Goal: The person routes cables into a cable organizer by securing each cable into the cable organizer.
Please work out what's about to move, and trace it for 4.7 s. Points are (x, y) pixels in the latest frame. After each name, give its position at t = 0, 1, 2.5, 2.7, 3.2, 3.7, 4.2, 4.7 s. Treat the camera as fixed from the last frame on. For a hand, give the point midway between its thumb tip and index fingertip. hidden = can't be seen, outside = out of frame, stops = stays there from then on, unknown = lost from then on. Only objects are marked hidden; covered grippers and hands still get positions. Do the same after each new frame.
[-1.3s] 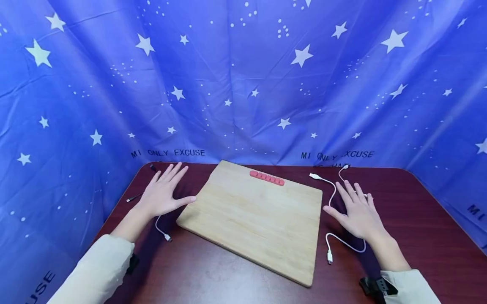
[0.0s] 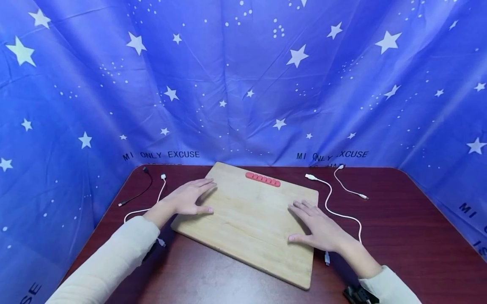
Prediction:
wooden board with red cable organizer: (250, 221) (250, 221) (249, 219) (250, 218) (253, 213) stops
right hand: (292, 222) (287, 235) (291, 232) (292, 230) (294, 224) (294, 219) stops

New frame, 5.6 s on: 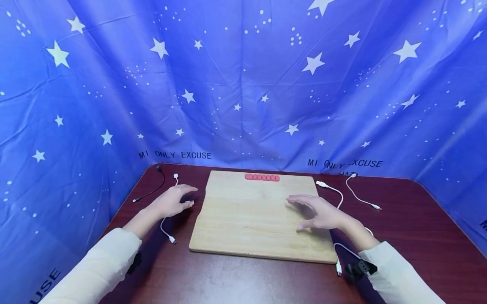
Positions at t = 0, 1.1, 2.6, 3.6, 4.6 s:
short white cable: (162, 222) (162, 223) (179, 224) (212, 200) (227, 195)
left hand: (197, 197) (185, 205) (195, 197) (209, 174) (229, 169)
right hand: (296, 214) (253, 222) (194, 232) (211, 210) (227, 213)

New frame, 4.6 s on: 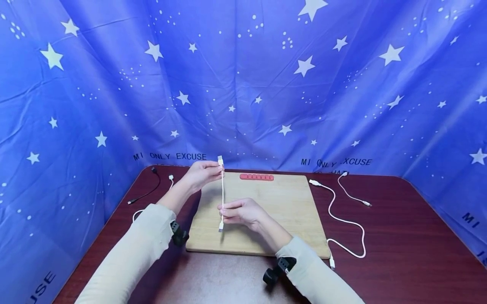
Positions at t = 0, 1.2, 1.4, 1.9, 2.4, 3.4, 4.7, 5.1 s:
short white cable: (223, 193) (243, 185) (242, 186) (245, 187) (249, 189) stops
left hand: (224, 169) (243, 159) (244, 160) (246, 164) (253, 168) (251, 172) (249, 173) (245, 169)
right hand: (223, 212) (246, 203) (246, 203) (248, 205) (253, 203) stops

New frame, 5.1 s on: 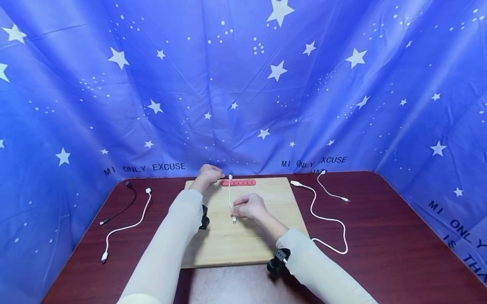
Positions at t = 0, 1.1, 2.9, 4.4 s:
medium-length white cable: (132, 225) (132, 225) hidden (166, 221)
left hand: (226, 175) (188, 179) unknown
right hand: (235, 209) (225, 209) (199, 215) (176, 214)

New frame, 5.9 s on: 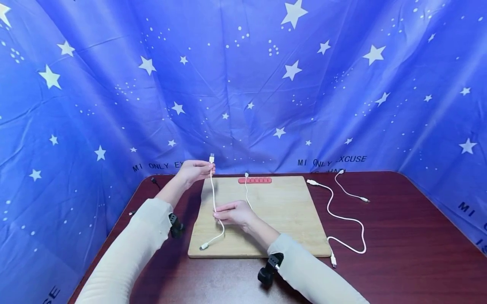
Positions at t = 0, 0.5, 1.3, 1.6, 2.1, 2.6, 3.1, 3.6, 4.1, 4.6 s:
medium-length white cable: (215, 208) (236, 210) (249, 206) (253, 206) (261, 207) (260, 203) (256, 201) (252, 201) stops
left hand: (217, 167) (232, 169) (247, 169) (250, 170) stops
right hand: (218, 214) (239, 218) (254, 220) (259, 223) (265, 222) (263, 217) (261, 219) (257, 219) stops

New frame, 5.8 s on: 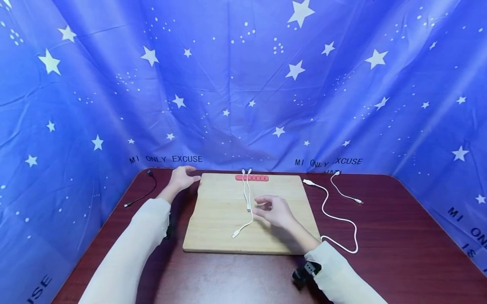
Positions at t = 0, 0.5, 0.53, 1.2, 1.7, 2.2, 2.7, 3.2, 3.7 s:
short black cable: (148, 193) (148, 193) (148, 193) (148, 193) (155, 167) (162, 165) (168, 172) (171, 178) (182, 183)
left hand: (200, 173) (177, 176) (175, 176) (157, 179) (155, 179) (156, 184) (164, 181) (169, 181) (179, 180)
right hand: (258, 207) (249, 206) (248, 206) (229, 205) (219, 207) (212, 206) (206, 204) (198, 202) (195, 201)

